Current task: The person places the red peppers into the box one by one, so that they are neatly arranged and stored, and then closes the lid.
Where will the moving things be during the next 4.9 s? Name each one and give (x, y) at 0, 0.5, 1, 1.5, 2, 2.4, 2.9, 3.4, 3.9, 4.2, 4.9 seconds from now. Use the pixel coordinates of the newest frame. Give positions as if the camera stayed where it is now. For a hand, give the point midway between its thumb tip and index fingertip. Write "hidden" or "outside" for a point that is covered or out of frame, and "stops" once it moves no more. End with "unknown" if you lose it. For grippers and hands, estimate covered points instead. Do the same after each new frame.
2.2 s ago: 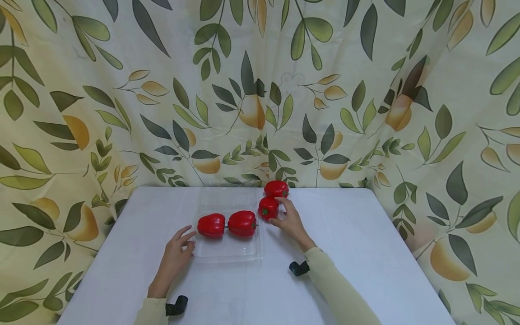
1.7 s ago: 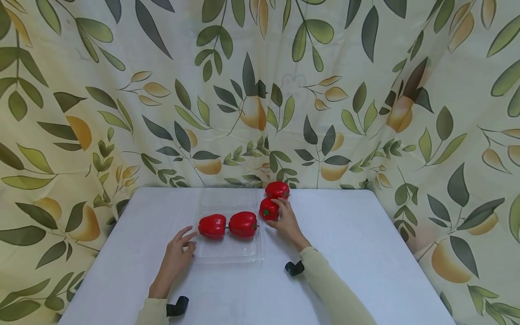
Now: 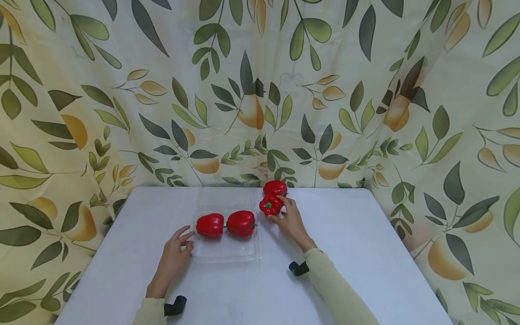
red bell pepper: (271, 205) (272, 206) (272, 207) (273, 207) (269, 208) (262, 212) (258, 212) (262, 215) (257, 217) (253, 220) (244, 222)
right hand: (282, 206) (283, 207) (283, 208) (283, 208) (280, 208) (274, 212) (270, 212) (269, 212) (262, 213) (258, 215) (250, 217)

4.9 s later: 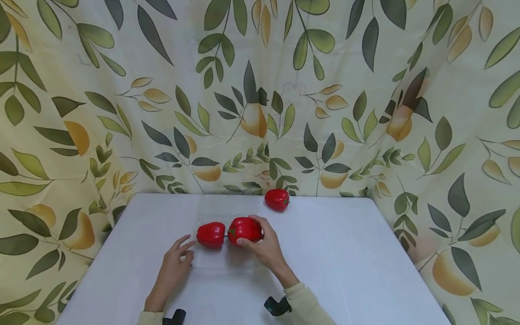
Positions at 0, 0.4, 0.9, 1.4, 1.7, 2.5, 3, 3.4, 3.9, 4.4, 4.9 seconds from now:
red bell pepper: (246, 231) (237, 232) (228, 235) (218, 243) (216, 246) (213, 253) stops
right hand: (252, 225) (246, 227) (240, 233) (233, 241) (230, 244) (225, 250) (224, 250) (224, 251) (224, 251) (227, 248) (230, 243)

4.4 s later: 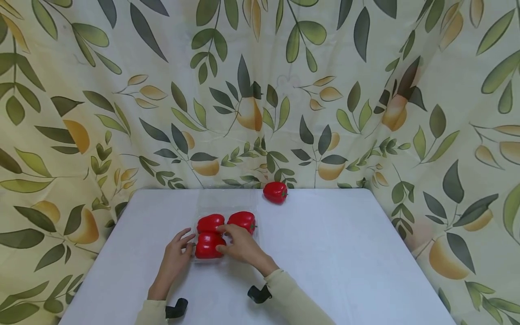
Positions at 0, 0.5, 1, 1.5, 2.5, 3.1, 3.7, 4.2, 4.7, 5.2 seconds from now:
right hand: (226, 240) (227, 235) (238, 224) (258, 211) (283, 203) (291, 203) (295, 198) (295, 194) (292, 192) (291, 191)

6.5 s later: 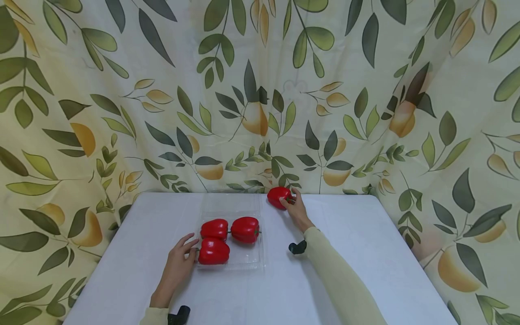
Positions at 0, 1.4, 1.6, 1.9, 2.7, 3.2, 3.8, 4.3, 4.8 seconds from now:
red bell pepper: (279, 198) (281, 193) (280, 192) (278, 193) (276, 207) (279, 212) (279, 216) (280, 219) (284, 220)
right hand: (295, 193) (297, 191) (296, 190) (294, 192) (293, 206) (295, 211) (296, 213) stops

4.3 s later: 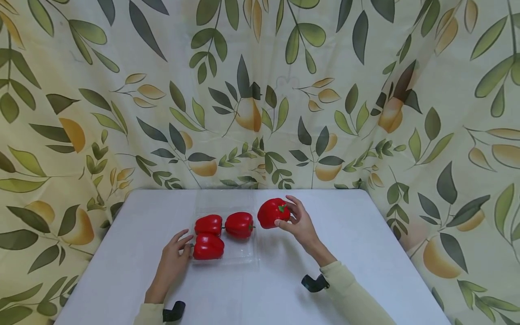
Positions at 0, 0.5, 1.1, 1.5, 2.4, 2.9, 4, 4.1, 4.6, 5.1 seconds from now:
red bell pepper: (274, 213) (278, 214) (274, 215) (270, 215) (257, 221) (251, 223) (240, 233) (239, 234) (238, 240) (238, 241)
right hand: (290, 209) (290, 211) (286, 211) (281, 212) (267, 218) (261, 219) (249, 229) (249, 230) (246, 235) (244, 236)

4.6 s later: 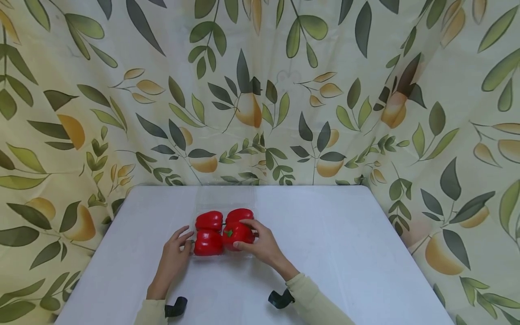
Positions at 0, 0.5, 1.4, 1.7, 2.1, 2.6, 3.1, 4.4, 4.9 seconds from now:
right hand: (246, 232) (245, 233) (244, 237) (243, 239) (246, 240) (247, 241) (255, 227) (269, 200) (268, 193)

